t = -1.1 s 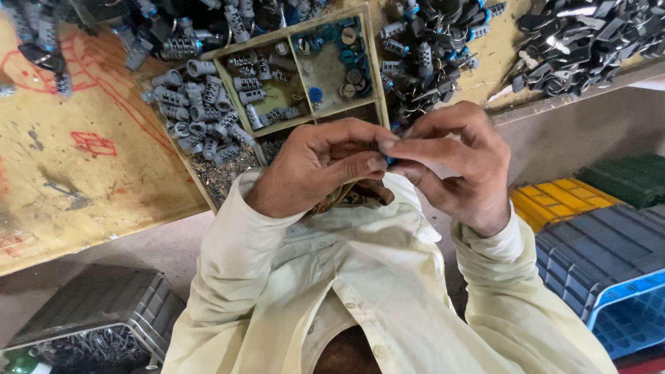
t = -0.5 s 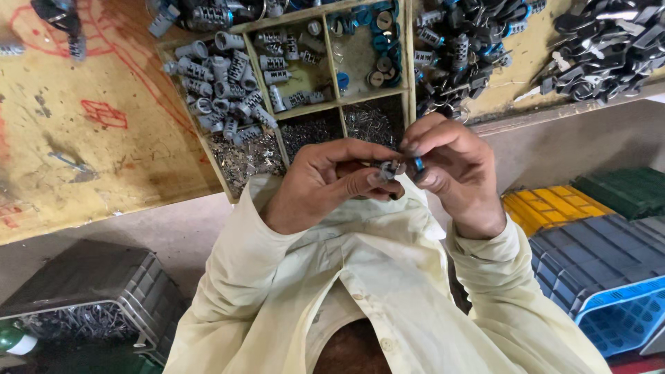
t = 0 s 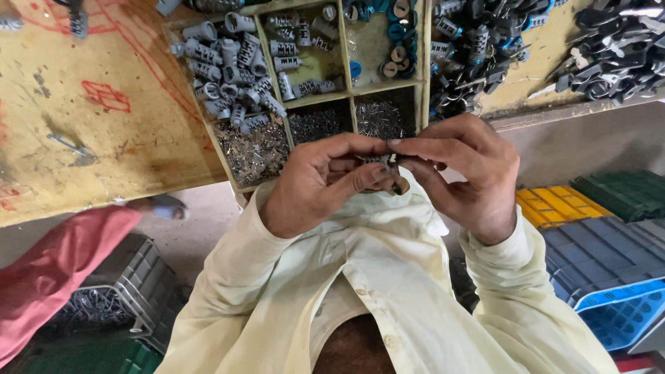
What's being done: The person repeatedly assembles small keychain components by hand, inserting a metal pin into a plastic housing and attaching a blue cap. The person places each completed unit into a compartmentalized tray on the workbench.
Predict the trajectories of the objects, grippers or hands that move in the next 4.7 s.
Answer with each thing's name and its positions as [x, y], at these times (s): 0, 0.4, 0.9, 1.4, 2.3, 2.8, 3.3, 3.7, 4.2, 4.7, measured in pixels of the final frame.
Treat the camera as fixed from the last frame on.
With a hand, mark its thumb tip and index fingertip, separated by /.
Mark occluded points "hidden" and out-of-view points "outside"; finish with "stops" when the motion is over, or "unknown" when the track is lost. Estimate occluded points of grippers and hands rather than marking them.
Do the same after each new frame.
grey plastic lock housing: [375, 160] [370, 165] [360, 166] [355, 164] hidden hidden [357, 175] [354, 181] [353, 179] [333, 168]
small blue cap: [420, 154] [413, 150] [404, 144] [398, 139] hidden hidden hidden hidden hidden [358, 150]
tiny metal pin: [393, 158] [392, 161] [378, 160] [369, 160] hidden hidden hidden hidden hidden hidden
left hand: [378, 172]/[388, 150] [366, 178]/[379, 156] [360, 183]/[371, 150] [349, 170]/[360, 143] [359, 182]/[358, 164] [363, 175]/[360, 156] [357, 183]/[353, 155] [342, 194]/[349, 169] [343, 193]/[348, 169] [340, 178]/[335, 146]
right hand: [411, 161]/[409, 144] [404, 160]/[413, 155] [386, 153]/[401, 150] [375, 155]/[391, 150] [375, 170]/[373, 167] [377, 163]/[378, 164] [375, 168]/[376, 161] [374, 168]/[376, 162] [367, 172]/[371, 164] [355, 168]/[354, 159]

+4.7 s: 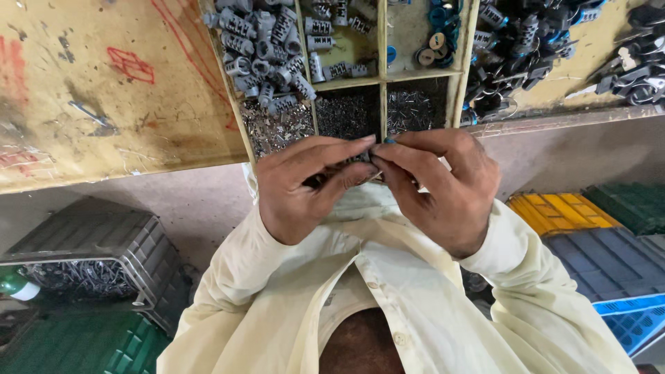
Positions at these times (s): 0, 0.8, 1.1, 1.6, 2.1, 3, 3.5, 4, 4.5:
grey plastic lock housing: [363, 157] [380, 176] [381, 189] [383, 192] [514, 101] [526, 65] hidden hidden hidden
small blue cap: [390, 140] [392, 174] [394, 190] [390, 195] [530, 104] [548, 71] [519, 54] hidden hidden
black-headed key with ring: hidden hidden hidden hidden [566, 92] [562, 75] [536, 57] [545, 53] [541, 67]
left hand: [368, 168]/[367, 133] [376, 192]/[384, 188] [371, 203]/[385, 202] [389, 209]/[395, 183] [519, 116]/[534, 87] [544, 85]/[545, 50] [508, 68]/[503, 46] [521, 69]/[504, 46] [523, 77]/[491, 71]
right hand: [383, 159]/[386, 149] [405, 182]/[402, 162] [404, 191]/[390, 179] [400, 194]/[414, 180] [554, 94]/[579, 84] [552, 80]/[570, 62] [533, 62]/[550, 51] [539, 63]/[556, 53] [540, 64]/[557, 58]

